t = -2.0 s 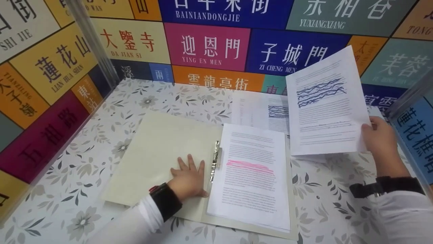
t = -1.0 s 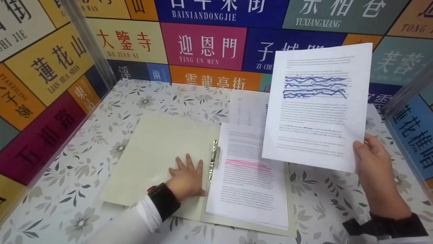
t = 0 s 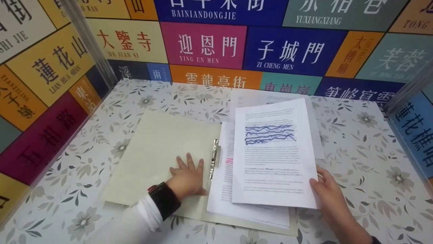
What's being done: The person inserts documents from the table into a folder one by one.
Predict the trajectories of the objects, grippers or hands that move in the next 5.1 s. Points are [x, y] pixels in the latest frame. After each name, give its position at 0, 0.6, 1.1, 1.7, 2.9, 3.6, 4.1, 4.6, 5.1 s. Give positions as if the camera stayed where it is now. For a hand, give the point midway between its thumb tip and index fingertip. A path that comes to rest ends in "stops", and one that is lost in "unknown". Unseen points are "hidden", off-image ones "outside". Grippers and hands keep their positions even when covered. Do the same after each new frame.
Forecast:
printed sheet with one blue scribbled block: [273, 152] [255, 167] [251, 169] stops
printed sheet with two blue scribbled blocks: [309, 123] [309, 123] [309, 123] [309, 123] [309, 123] [309, 123] [309, 123] [309, 123] [293, 126]
right hand: [318, 169] [297, 181] [290, 184] [291, 183] [301, 169] [329, 130] [322, 138] [314, 141] [312, 141]

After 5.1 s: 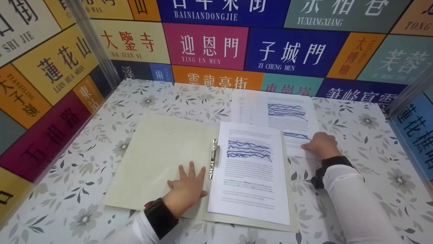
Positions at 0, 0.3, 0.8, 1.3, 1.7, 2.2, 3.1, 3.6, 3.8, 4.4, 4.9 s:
printed sheet with two blue scribbled blocks: [289, 124] [289, 124] [287, 124] [286, 124] [289, 123] [314, 108] [302, 117] [273, 148] [269, 153] [258, 165] [251, 168]
right hand: [313, 142] [312, 141] [318, 137] [318, 137] [329, 132] [358, 123] [344, 142] [321, 164] [315, 170] [300, 177] [289, 184]

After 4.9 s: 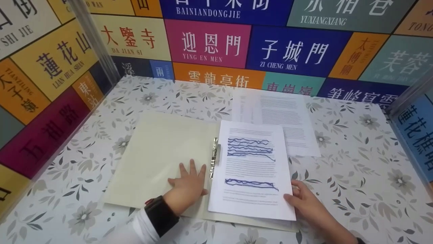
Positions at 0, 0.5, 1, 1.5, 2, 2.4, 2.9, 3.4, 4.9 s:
right hand: [290, 184] [288, 185] [288, 184] [288, 188] [303, 162] [320, 136] [326, 134] [312, 136] [311, 139]

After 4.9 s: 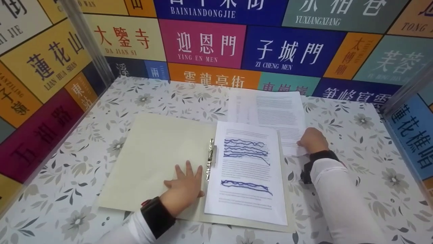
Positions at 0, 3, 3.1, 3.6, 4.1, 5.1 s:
unmarked printed sheet: [278, 122] hidden [299, 124] [269, 146] [257, 160] [249, 167]

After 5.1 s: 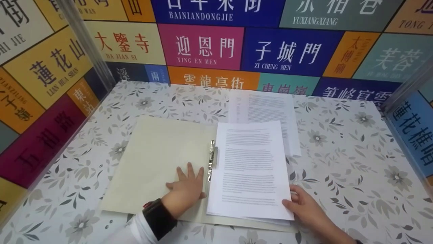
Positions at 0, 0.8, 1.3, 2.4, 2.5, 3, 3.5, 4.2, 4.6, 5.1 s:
right hand: [287, 190] [284, 191] [287, 192] [316, 129] [313, 127] [306, 127] [296, 133] stops

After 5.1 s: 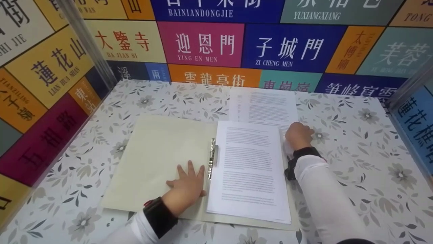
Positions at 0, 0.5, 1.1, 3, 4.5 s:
unmarked printed sheet: [270, 119] [270, 118] [270, 118] [346, 99] [250, 165]
right hand: [298, 131] [298, 131] [297, 130] [395, 121] [290, 178]

